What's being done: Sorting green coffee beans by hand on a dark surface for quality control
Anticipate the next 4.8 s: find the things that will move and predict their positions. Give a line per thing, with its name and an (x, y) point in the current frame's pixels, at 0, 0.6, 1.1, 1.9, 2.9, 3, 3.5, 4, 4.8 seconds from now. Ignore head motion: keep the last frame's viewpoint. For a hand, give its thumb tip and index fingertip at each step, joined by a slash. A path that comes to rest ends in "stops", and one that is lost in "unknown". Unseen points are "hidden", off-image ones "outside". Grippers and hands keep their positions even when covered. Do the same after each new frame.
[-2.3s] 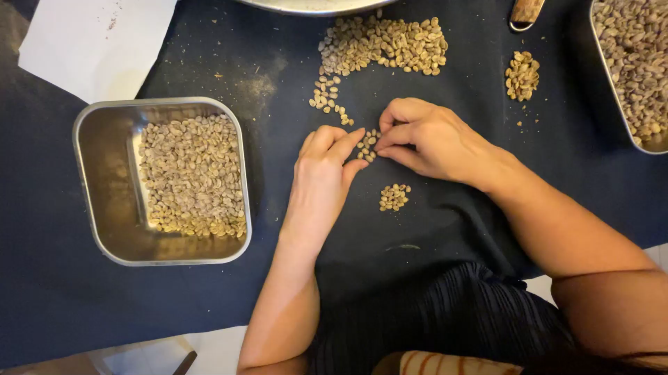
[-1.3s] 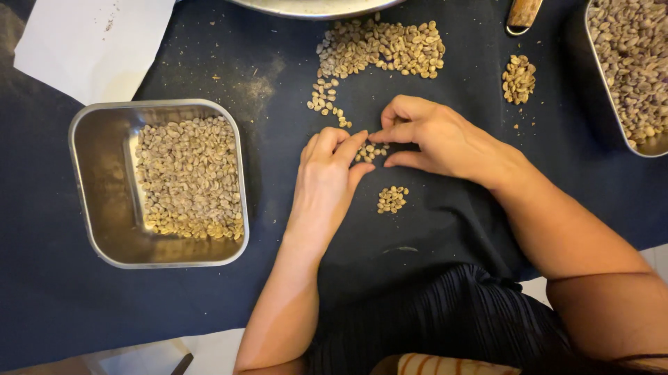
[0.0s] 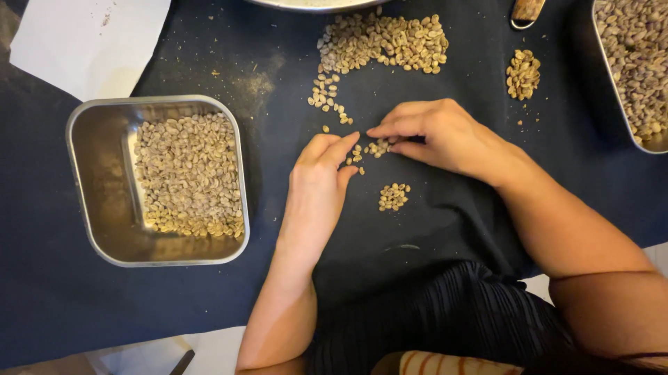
small cluster of green coffee beans: (371, 150) (373, 178) (385, 184) hidden hidden hidden hidden hidden hidden
small cluster of green coffee beans: (332, 107) (332, 107) (332, 107) (322, 121) (355, 134) (355, 134) (356, 135) (365, 142) (365, 143)
left hand: (354, 170)/(357, 133) (371, 188)/(364, 172) (383, 193)/(384, 185) (325, 137)/(306, 103) (323, 130)/(324, 107) (328, 132)/(333, 114) (328, 133)/(329, 121) (350, 147)/(350, 144) (359, 153)/(360, 145)
right hand: (390, 149)/(374, 137) (380, 174)/(366, 175) (389, 172)/(378, 171) (337, 130)/(324, 116) (372, 124)/(359, 121) (372, 134)/(366, 132) (346, 116)/(344, 108) (384, 135)/(379, 130) (379, 144)/(380, 138)

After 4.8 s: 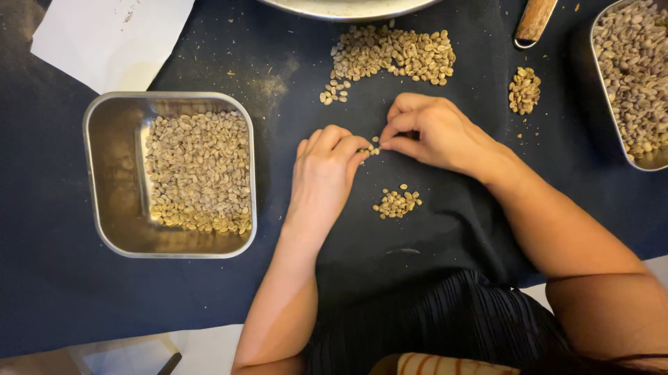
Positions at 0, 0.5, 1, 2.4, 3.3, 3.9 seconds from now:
left hand: (366, 157)/(367, 150) (363, 155)/(359, 150) (364, 153)/(357, 151) (340, 142)/(345, 134) (363, 146)/(358, 144) (385, 153)/(386, 154)
right hand: (385, 150)/(386, 144) (395, 139)/(392, 133) (395, 144)/(394, 138) (380, 132)/(377, 129) (379, 142)/(377, 138) (390, 160)/(382, 158)

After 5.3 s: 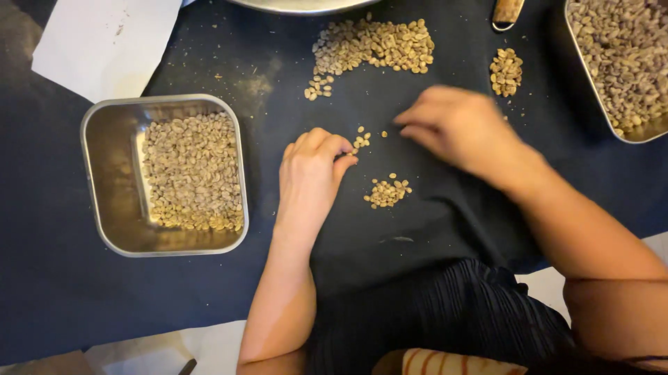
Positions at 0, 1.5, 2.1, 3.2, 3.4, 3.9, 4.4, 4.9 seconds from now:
small cluster of green coffee beans: (360, 141) (361, 141) (361, 139) (358, 154) (359, 153) (377, 141) (378, 141) (365, 152)
left hand: (354, 164)/(347, 153) (358, 149)/(353, 148) (358, 151)/(351, 149) (349, 152)/(342, 151) (351, 161)/(342, 157) (360, 166)/(355, 164) (363, 170)/(361, 170) (336, 156)/(335, 152)
right hand: (405, 130)/(401, 125) (373, 145)/(375, 139) (375, 145)/(380, 134) (366, 138)/(367, 133) (378, 141)/(379, 136) (391, 130)/(386, 127) (393, 137)/(388, 131) (372, 145)/(368, 137)

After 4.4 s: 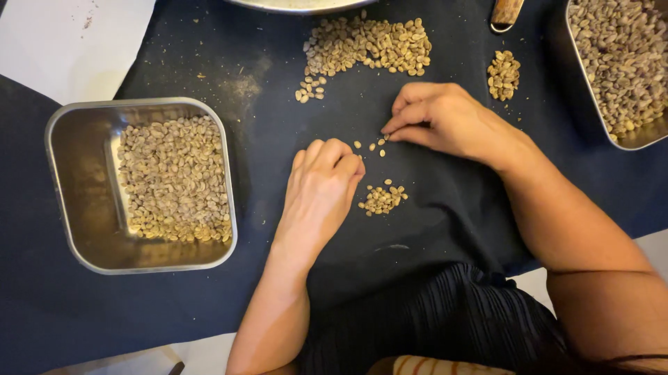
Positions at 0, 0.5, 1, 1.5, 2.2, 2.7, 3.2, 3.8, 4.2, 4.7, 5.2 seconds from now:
small cluster of green coffee beans: (375, 146) (362, 157) (359, 158) (362, 159) (355, 160) hidden hidden hidden hidden hidden (376, 156)
single green coffee bean: hidden hidden hidden hidden (359, 158) (361, 162) (365, 156) (369, 157) (371, 159) (374, 160) hidden
left hand: (359, 176)/(357, 176) (332, 162)/(331, 158) (335, 171)/(333, 165) (337, 166)/(339, 163) (343, 169)/(336, 170) (358, 167)/(352, 165) (363, 156)/(360, 155) (370, 157)/(365, 157) (370, 158)/(366, 158) (374, 160)/(371, 160) (347, 154)/(352, 139)
right hand: (390, 141)/(385, 135) (368, 149)/(365, 142) (359, 150)/(368, 145) (373, 160)/(381, 157) (363, 165)/(372, 155) (364, 168)/(362, 161) (369, 159)/(367, 159) (374, 156)/(371, 162) (378, 159)/(372, 162) (380, 160)/(375, 165) (495, 87)/(496, 90)

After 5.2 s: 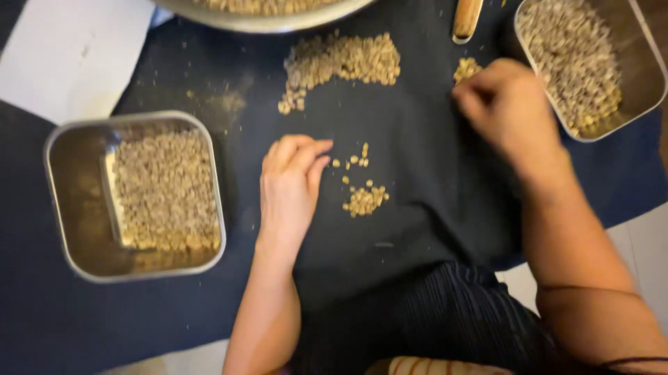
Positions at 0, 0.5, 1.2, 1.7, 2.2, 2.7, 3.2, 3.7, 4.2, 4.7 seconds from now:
small pile of green coffee beans: (365, 199) (365, 199) (365, 199) (365, 199) (359, 200) (364, 198) (320, 184) (308, 173) (320, 178) (319, 181)
small cluster of green coffee beans: (356, 159) (356, 159) (355, 174) (370, 178) hidden hidden hidden hidden hidden hidden
left hand: (326, 158)/(329, 143) (334, 180)/(334, 146) (348, 185)/(348, 177) (346, 178)/(357, 177) (326, 157)/(337, 151) (330, 154)/(344, 135) (311, 144)/(353, 141) (313, 152)/(328, 121) (277, 134)/(347, 127) (268, 134)/(350, 130)
right hand: (459, 91)/(462, 93) (413, 120)/(398, 108) (358, 171)/(359, 167) (383, 177)/(372, 169) (371, 208)/(350, 203) (371, 195)/(356, 196) (353, 189)/(334, 187) (403, 188)/(379, 177) (357, 211)/(330, 197) (371, 215)/(351, 205)

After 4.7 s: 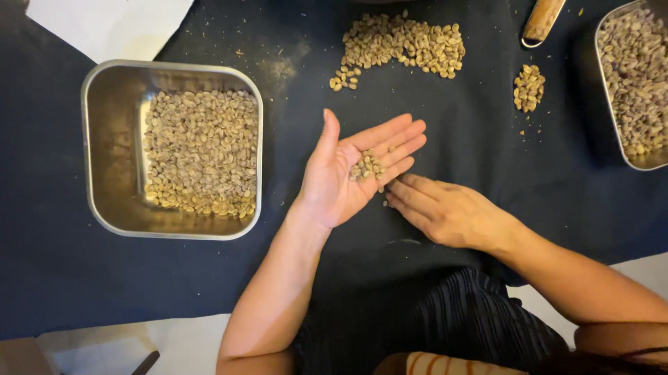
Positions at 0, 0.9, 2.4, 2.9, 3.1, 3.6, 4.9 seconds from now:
left hand: (327, 109)/(410, 119) (364, 124)/(409, 127) (348, 117)/(406, 122) (371, 131)/(407, 131) (363, 124)/(405, 122) (352, 115)/(404, 119) (348, 116)/(400, 116)
right hand: (407, 210)/(388, 197) (423, 166)/(405, 158) (412, 204)/(391, 198) (426, 166)/(404, 152) (445, 180)/(427, 177) (421, 215)/(402, 201) (422, 208)/(403, 197)

